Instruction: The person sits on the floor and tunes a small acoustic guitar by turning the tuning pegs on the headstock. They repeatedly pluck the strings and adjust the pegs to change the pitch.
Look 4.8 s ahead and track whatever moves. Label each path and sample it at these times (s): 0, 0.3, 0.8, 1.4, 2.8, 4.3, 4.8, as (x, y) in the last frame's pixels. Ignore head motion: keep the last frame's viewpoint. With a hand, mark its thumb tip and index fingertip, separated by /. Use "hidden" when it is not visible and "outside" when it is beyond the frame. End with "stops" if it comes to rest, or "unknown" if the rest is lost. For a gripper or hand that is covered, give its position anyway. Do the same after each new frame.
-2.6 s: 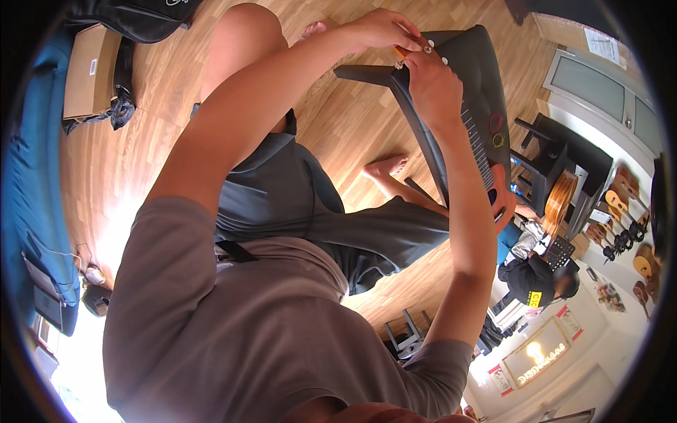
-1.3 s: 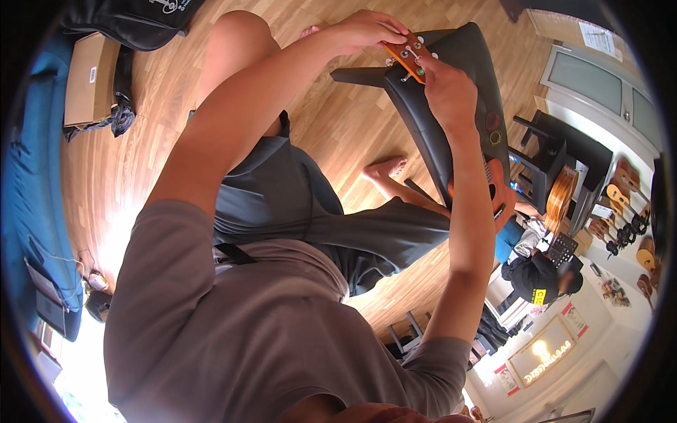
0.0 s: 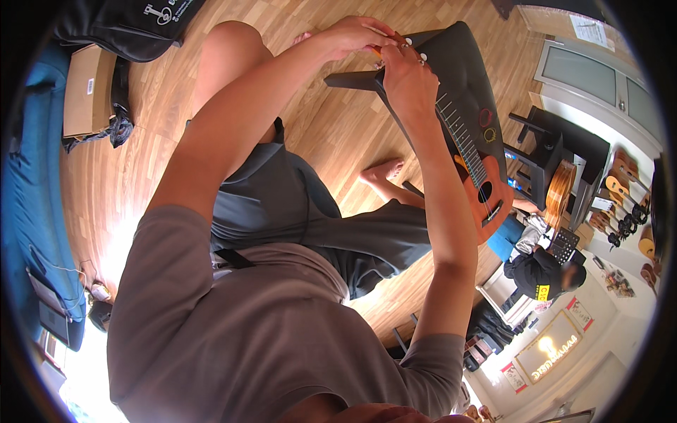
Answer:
brown wooden ukulele: (470, 159) (471, 154) (469, 155) (471, 163) (477, 166) (480, 173) (480, 176)
left hand: (392, 43)/(392, 36) (394, 44)/(394, 36) (397, 43)/(396, 38) (383, 36)/(384, 31) (392, 39)/(393, 34) (432, 116)/(443, 109) (434, 117)/(448, 114)
right hand: (390, 58)/(388, 51) (394, 45)/(394, 45) (410, 53)/(410, 49) (405, 74)/(395, 57) (445, 117)/(441, 101) (449, 132)/(450, 115) (451, 143)/(454, 127)

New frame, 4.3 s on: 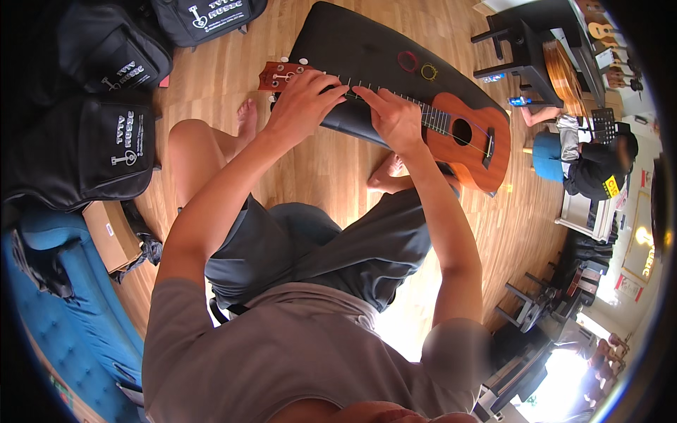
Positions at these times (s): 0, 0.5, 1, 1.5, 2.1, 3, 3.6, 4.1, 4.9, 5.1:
brown wooden ukulele: (429, 116) (437, 119) (442, 121) (439, 121) (436, 119) (433, 117) (445, 118) (479, 112) (515, 135) (512, 136)
left hand: (339, 102)/(345, 88) (345, 101)/(353, 90) (347, 99)/(361, 92) (355, 103)/(370, 98) (356, 103)/(372, 96) (259, 77)/(250, 64) (263, 80)/(269, 84) (261, 49)/(295, 86) (373, 87)/(314, 72) (362, 70)/(308, 71)
right hand: (373, 102)/(356, 88) (383, 110)/(369, 95) (398, 111)/(383, 97) (372, 111)/(380, 87) (379, 106)/(379, 94) (377, 105)/(382, 95) (386, 99)/(392, 89) (439, 98)/(458, 91) (471, 115)/(492, 111) (470, 114)/(491, 110)

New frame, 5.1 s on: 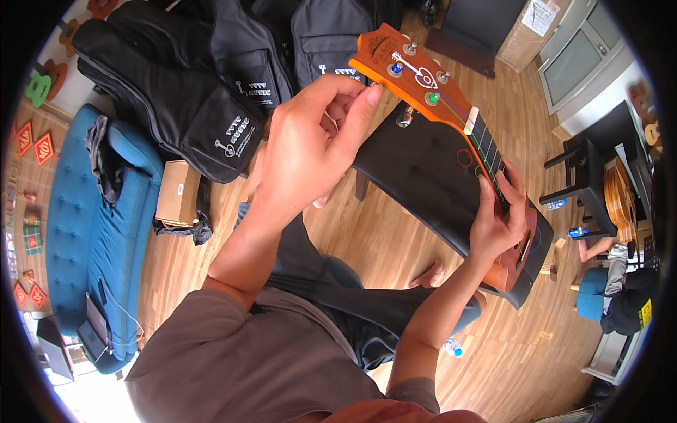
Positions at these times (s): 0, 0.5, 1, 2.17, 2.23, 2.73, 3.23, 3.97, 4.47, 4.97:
left hand: (374, 97)/(357, 97) (369, 92)/(357, 91) (369, 99)/(359, 85) (377, 102)/(365, 98) (380, 102)/(368, 99) (364, 98)/(355, 89) (357, 99)/(359, 83) (362, 91)/(354, 80) (365, 93)/(360, 81) (375, 103)/(378, 84)

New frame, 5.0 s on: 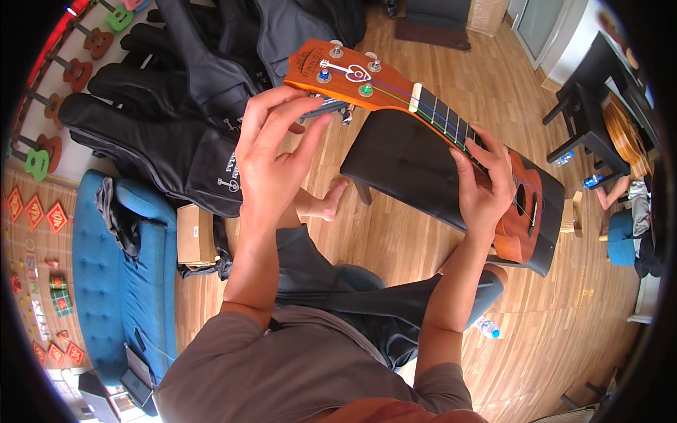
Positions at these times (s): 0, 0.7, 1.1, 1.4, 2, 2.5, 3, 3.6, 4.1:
brown wooden ukulele: (470, 140) (468, 142) (465, 140) (467, 139) (468, 140) (469, 140) (473, 142) (471, 142) (485, 158)
left hand: (322, 115)/(316, 97) (312, 114)/(306, 103) (296, 121)/(305, 102) (306, 119)/(300, 103) (314, 111)/(298, 100) (312, 113)/(296, 107) (311, 117)/(308, 100) (313, 111)/(304, 101) (302, 109)/(293, 104)

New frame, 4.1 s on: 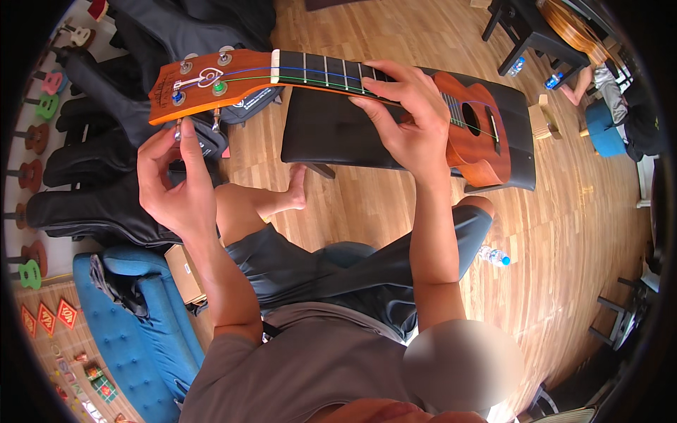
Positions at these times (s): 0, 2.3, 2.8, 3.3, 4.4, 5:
brown wooden ukulele: (391, 89) (471, 113) (466, 108) (463, 109) (436, 99) (398, 69)
right hand: (356, 102)/(369, 85) (371, 109)/(393, 93) (374, 108)/(397, 92) (377, 109)/(400, 93) (372, 107)/(390, 85) (374, 100)/(394, 84)

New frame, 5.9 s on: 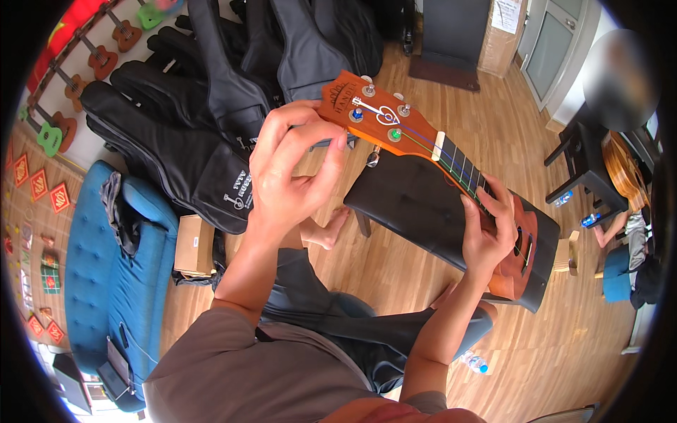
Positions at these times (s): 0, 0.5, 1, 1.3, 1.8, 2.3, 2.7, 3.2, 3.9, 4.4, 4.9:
brown wooden ukulele: (480, 188) (481, 190) (481, 189) (483, 190) (481, 192) (481, 190) (481, 191) (479, 191) (480, 211) (481, 208) (480, 202)
left hand: (346, 141)/(335, 132) (365, 170)/(366, 127) (403, 165)/(411, 134) (398, 165)/(415, 140) (410, 150)/(417, 137) (419, 150)/(424, 134) (395, 157)/(425, 144) (397, 158)/(423, 150) (395, 166)/(423, 164) (401, 169)/(427, 137) (337, 154)/(328, 153)
right hand: (462, 197)/(477, 192) (460, 196)/(476, 190) (457, 195)/(475, 191) (458, 197)/(475, 191) (455, 197)/(472, 192) (455, 195)/(471, 190) (456, 196)/(473, 190) (452, 196)/(469, 190) (435, 198)/(443, 172) (436, 186)/(441, 169) (442, 182)/(450, 170)

